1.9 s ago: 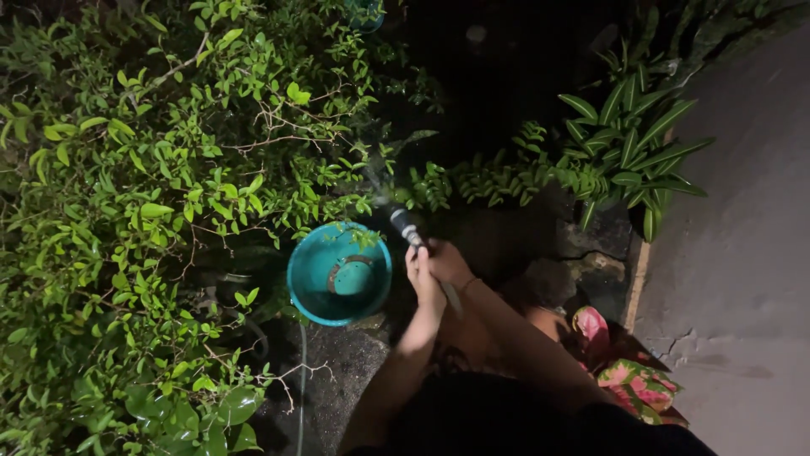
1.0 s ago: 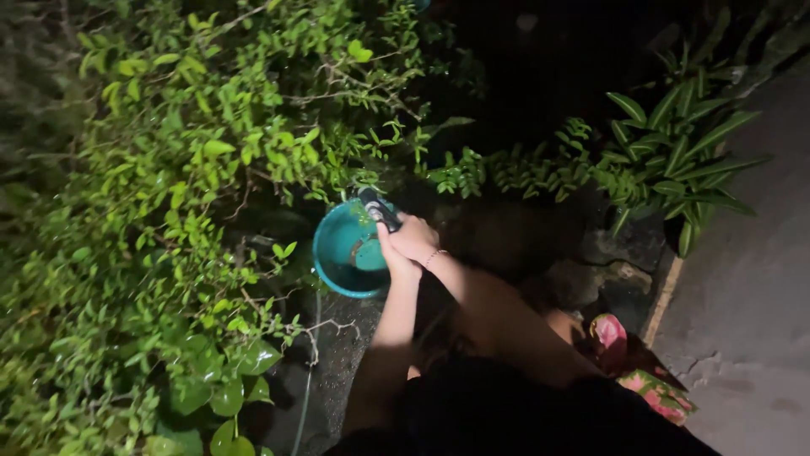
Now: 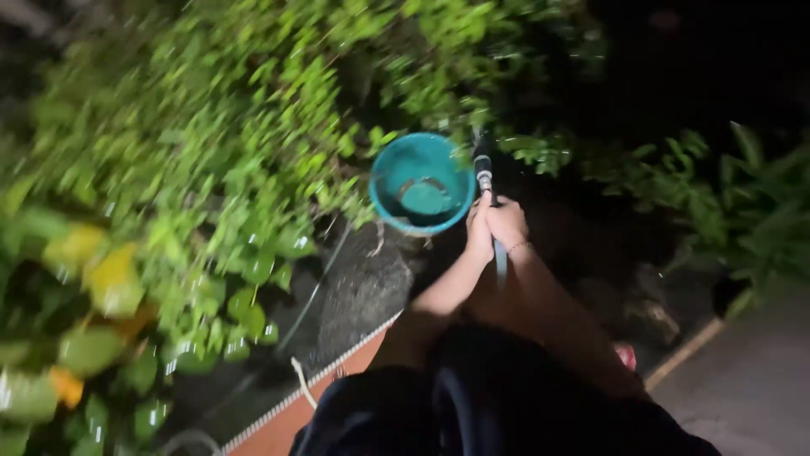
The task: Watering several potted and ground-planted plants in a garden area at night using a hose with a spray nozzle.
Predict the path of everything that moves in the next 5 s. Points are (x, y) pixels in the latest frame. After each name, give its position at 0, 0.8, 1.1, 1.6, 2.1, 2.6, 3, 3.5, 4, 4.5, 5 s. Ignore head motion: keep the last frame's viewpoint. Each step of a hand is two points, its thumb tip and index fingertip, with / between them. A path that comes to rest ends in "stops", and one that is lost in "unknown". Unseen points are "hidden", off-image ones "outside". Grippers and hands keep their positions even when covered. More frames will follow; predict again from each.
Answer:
black spray nozzle on garden hose: (483, 176) (352, 272) (339, 272) (315, 283) (316, 290) (311, 294) (312, 295) (332, 271) (333, 256) (349, 214) (345, 201)
left hand: (484, 194)/(492, 193) (353, 279)/(371, 272) (341, 284)/(365, 272) (315, 297)/(345, 280) (315, 302)/(346, 288) (312, 307)/(339, 290) (313, 308)/(337, 289) (333, 283)/(355, 269) (335, 272)/(358, 258) (344, 224)/(363, 219) (336, 210)/(358, 203)
right hand: (481, 203)/(487, 202) (361, 290)/(376, 286) (346, 299)/(364, 289) (322, 307)/(338, 301) (312, 313)/(339, 310) (314, 320)/(336, 312) (315, 318)/(335, 311) (333, 303)/(354, 290) (338, 288)/(358, 277) (339, 242)/(360, 235) (336, 226)/(353, 216)

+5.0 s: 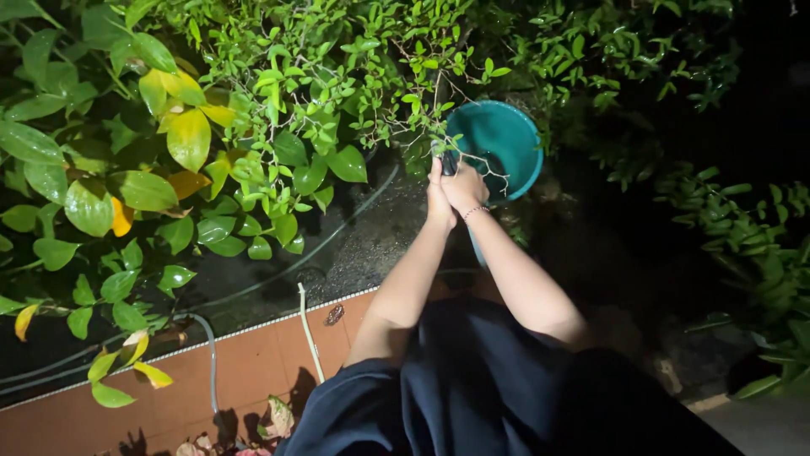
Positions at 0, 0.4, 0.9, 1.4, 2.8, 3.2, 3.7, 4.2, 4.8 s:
black spray nozzle on garden hose: (444, 153) (438, 147) (433, 139) (434, 148) (408, 174) (417, 184) (434, 163) (415, 166) (378, 166)
left hand: (434, 159)/(453, 160) (432, 158)/(452, 159) (428, 151)/(451, 148) (424, 158)/(454, 162) (396, 178)/(426, 176) (408, 192)/(435, 190) (422, 170)/(451, 176) (405, 170)/(430, 169) (363, 171)/(380, 159)
right hand: (430, 174)/(447, 171) (429, 172)/(446, 173) (432, 156)/(446, 164) (432, 167)/(446, 170) (404, 162)/(424, 164) (412, 166)/(430, 166) (429, 182)/(444, 178) (415, 182)/(427, 177) (373, 181)/(385, 174)

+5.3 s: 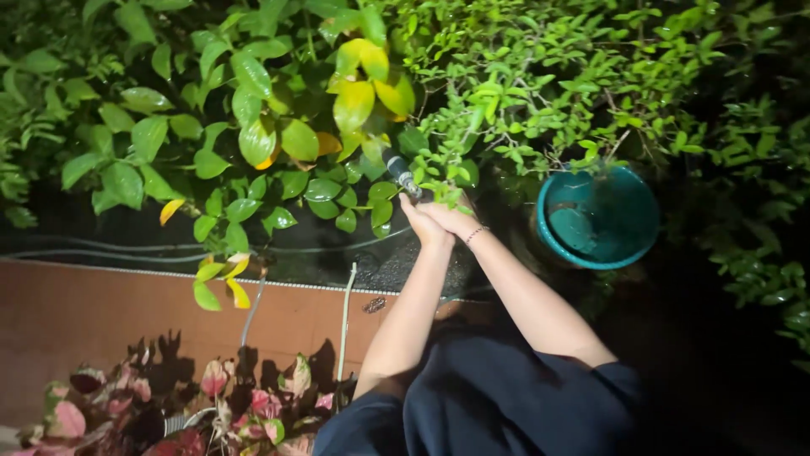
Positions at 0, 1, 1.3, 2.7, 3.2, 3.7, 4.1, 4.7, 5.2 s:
black spray nozzle on garden hose: (404, 177) (486, 183) (598, 202) (625, 190) (734, 206) (781, 229) (686, 197) (650, 219) (518, 238)
left hand: (401, 193)/(419, 174) (469, 183)/(492, 183) (570, 197)/(593, 206) (585, 200)/(606, 198) (627, 240)/(641, 205) (687, 321)/(683, 240) (634, 284)/(623, 226) (604, 272)/(594, 242) (511, 250)/(542, 250)
right hand: (415, 206)/(420, 192) (477, 199)/(489, 195) (571, 218)/(588, 210) (578, 221)/(600, 211) (655, 223)/(667, 220) (695, 264)/(711, 253) (635, 236)/(645, 228) (613, 238)/(611, 238) (508, 252)/(528, 257)

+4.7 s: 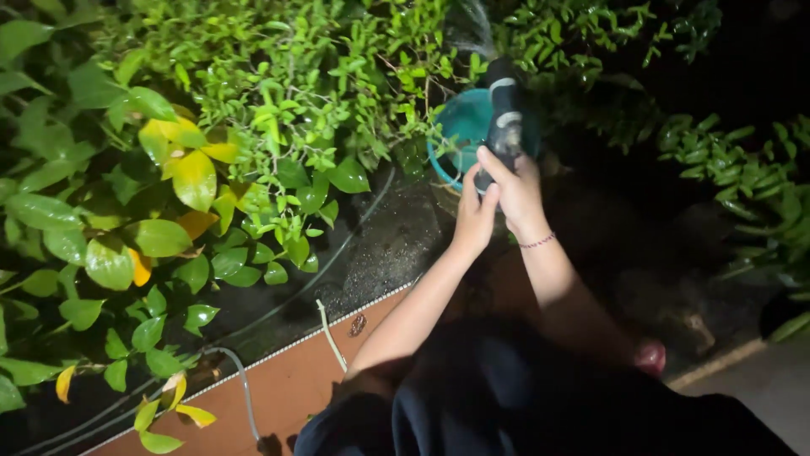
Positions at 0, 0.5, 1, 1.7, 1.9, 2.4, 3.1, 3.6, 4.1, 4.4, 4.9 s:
black spray nozzle on garden hose: (506, 120) (423, 190) (435, 167) (539, 152) (562, 136) (579, 127) (553, 145) (470, 153) (406, 190) (366, 211) (295, 244)
left hand: (496, 185)/(480, 162) (422, 203)/(450, 190) (438, 198)/(462, 188) (501, 189)/(524, 183) (533, 181)/(542, 175) (546, 175)/(555, 167) (530, 190)/(538, 183) (462, 201)/(478, 190) (410, 222)/(423, 207) (390, 231)/(398, 221) (337, 255)/(338, 244)
right hand: (483, 153)/(483, 153) (417, 208)/(439, 203) (430, 196)/(452, 191) (514, 171)/(522, 182) (535, 158)/(542, 173) (553, 146)/(562, 160) (531, 166)/(542, 179) (457, 183)/(475, 186) (394, 213)/(418, 212) (357, 238)/(380, 229) (299, 283)/(319, 261)

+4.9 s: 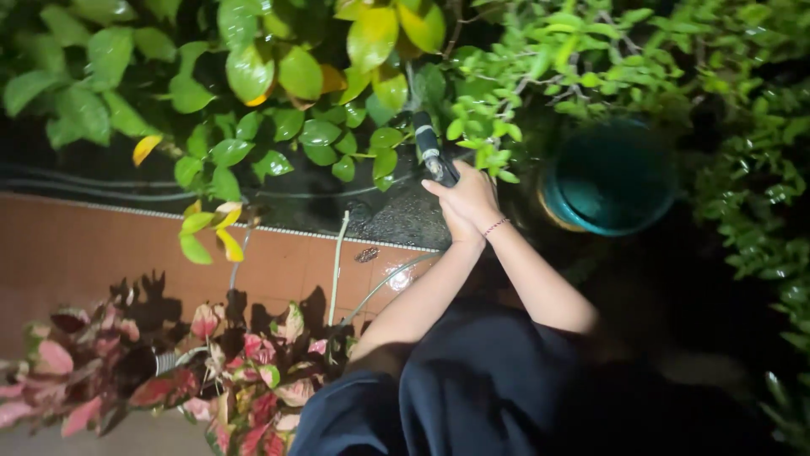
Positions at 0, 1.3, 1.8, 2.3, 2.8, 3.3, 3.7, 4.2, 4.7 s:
black spray nozzle on garden hose: (429, 149) (230, 113) (319, 151) (382, 140) (271, 123) (196, 107) (202, 79) (197, 51) outside
left hand: (453, 183)/(457, 174) (308, 165)/(332, 148) (354, 168)/(371, 151) (392, 169)/(418, 159) (320, 155)/(333, 136) (259, 156)/(263, 126) (259, 140)/(261, 108) (251, 119)/(256, 93) (257, 87)/(197, 56)
right hand: (424, 185)/(446, 177) (239, 160)/(270, 145) (325, 186)/(352, 175) (381, 178)/(404, 167) (286, 175)/(307, 149) (221, 168)/(248, 141) (232, 142)/(270, 123) (222, 115)/(253, 107) (164, 62)/(179, 56)

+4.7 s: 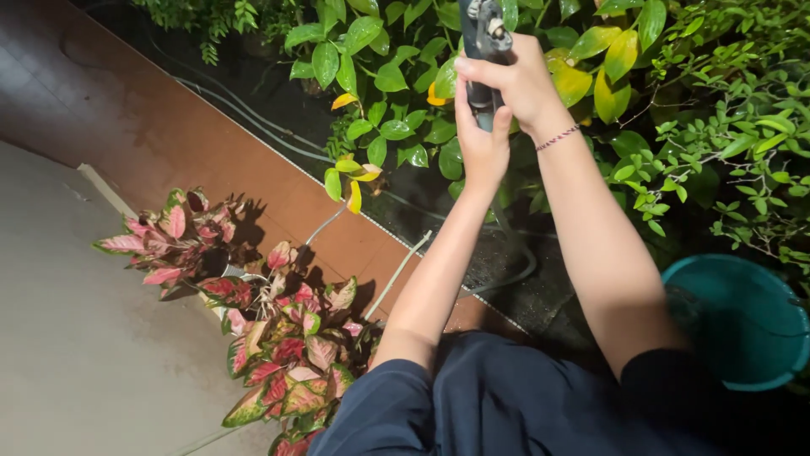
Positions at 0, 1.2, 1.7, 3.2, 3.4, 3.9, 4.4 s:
black spray nozzle on garden hose: (485, 30) (446, 86) (420, 117) (469, 119) (480, 110) (500, 126) (528, 136)
left hand: (506, 113)/(462, 73) (470, 153)/(454, 135) (443, 172)/(436, 158) (477, 174)/(483, 158) (486, 169)/(497, 157) (500, 181)/(510, 170) (517, 188)/(529, 182)
right hand: (462, 68)/(469, 69) (439, 130)/(457, 135) (418, 159)/(440, 162) (460, 156)/(484, 161) (468, 149)/(491, 154) (488, 161)/(510, 174) (509, 167)/(528, 185)

